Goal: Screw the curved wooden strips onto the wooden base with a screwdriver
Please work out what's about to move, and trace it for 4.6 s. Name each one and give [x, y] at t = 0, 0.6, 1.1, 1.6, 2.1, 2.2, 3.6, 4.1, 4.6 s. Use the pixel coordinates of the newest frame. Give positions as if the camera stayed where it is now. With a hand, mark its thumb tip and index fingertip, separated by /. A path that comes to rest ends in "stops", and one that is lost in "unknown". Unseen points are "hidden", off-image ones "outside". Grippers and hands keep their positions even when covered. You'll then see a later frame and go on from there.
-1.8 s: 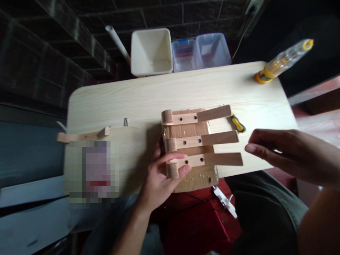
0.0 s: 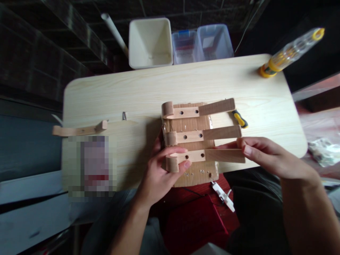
small dark screw: hidden hidden hidden hidden hidden hidden [230, 126] [222, 138] [213, 149]
right hand: [237, 150]/[242, 162] [237, 150]/[244, 162] [237, 149]/[244, 163] [238, 149]/[246, 164] [237, 153]/[247, 161] [237, 151]/[248, 162] [238, 130]/[237, 130] unknown

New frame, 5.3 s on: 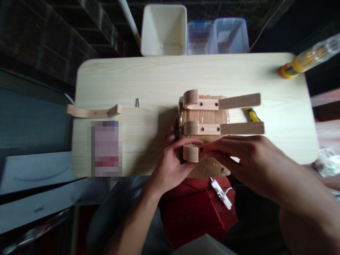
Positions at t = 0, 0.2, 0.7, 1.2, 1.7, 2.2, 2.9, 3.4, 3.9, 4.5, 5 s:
right hand: [216, 151]/[200, 145] [215, 153]/[199, 146] [212, 152]/[198, 146] [210, 151]/[193, 144] [209, 151]/[200, 148] [208, 151]/[196, 146] [209, 152]/[199, 150] [209, 152]/[196, 147] [206, 152]/[201, 152] [208, 150]/[203, 155] [212, 151]/[193, 145]

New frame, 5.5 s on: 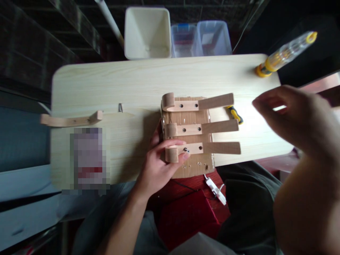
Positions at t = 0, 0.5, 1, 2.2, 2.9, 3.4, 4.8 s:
curved wooden strip: [202, 148] [202, 148] [202, 148] [187, 152] stops
yellow and black screwdriver: [235, 115] [238, 108] [276, 151] [217, 159] [216, 158] [217, 156] [217, 154]
right hand: [256, 107]/[258, 108] [234, 110]/[240, 115] [262, 149]/[259, 135] [198, 169]/[199, 159] [193, 169]/[194, 159] [196, 169]/[197, 160] [194, 165]/[197, 156]

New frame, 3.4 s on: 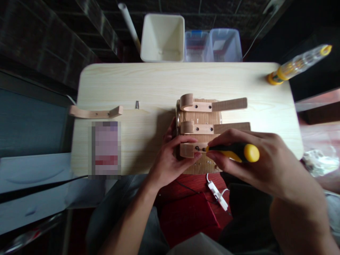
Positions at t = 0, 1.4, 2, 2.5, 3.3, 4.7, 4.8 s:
yellow and black screwdriver: [233, 152] [233, 149] [232, 148] [232, 148] [231, 149] [225, 151] [224, 150]
left hand: [200, 154]/[196, 143] [198, 152]/[196, 144] [198, 153]/[196, 145] [198, 154]/[196, 144] [200, 154]/[197, 145] [195, 162]/[181, 138] [195, 162]/[172, 142]

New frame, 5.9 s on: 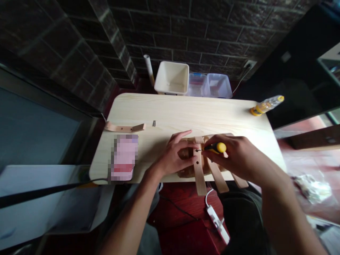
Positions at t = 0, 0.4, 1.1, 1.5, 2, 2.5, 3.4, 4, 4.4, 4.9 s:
yellow and black screwdriver: [215, 148] [214, 145] [212, 149] [211, 153] [213, 151] [214, 150] [214, 148] [210, 149] stops
left hand: [196, 158]/[199, 149] [198, 157]/[198, 149] [199, 155]/[199, 150] [197, 155]/[198, 150] [198, 154]/[199, 150] [197, 151]/[199, 150] [199, 153]/[198, 150] [197, 152]/[199, 150] stops
right hand: [206, 153]/[206, 151] [203, 150]/[203, 146] [203, 153]/[201, 148] [204, 159]/[196, 150] [205, 153]/[202, 150] [204, 153]/[201, 148] [203, 153]/[201, 146] [202, 158]/[200, 146] [208, 157]/[196, 149] [211, 160]/[196, 145]

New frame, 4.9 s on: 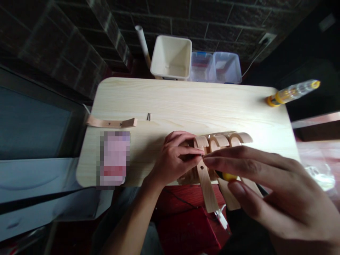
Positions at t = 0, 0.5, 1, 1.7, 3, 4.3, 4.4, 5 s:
yellow and black screwdriver: [223, 172] [220, 171] [221, 169] [221, 169] [220, 170] [217, 169] stops
right hand: [226, 186]/[203, 168] [222, 184]/[210, 175] [221, 182]/[210, 171] [222, 187]/[210, 168] [221, 188]/[209, 167] [223, 188]/[209, 169] [224, 186]/[207, 178] [222, 184]/[207, 169]

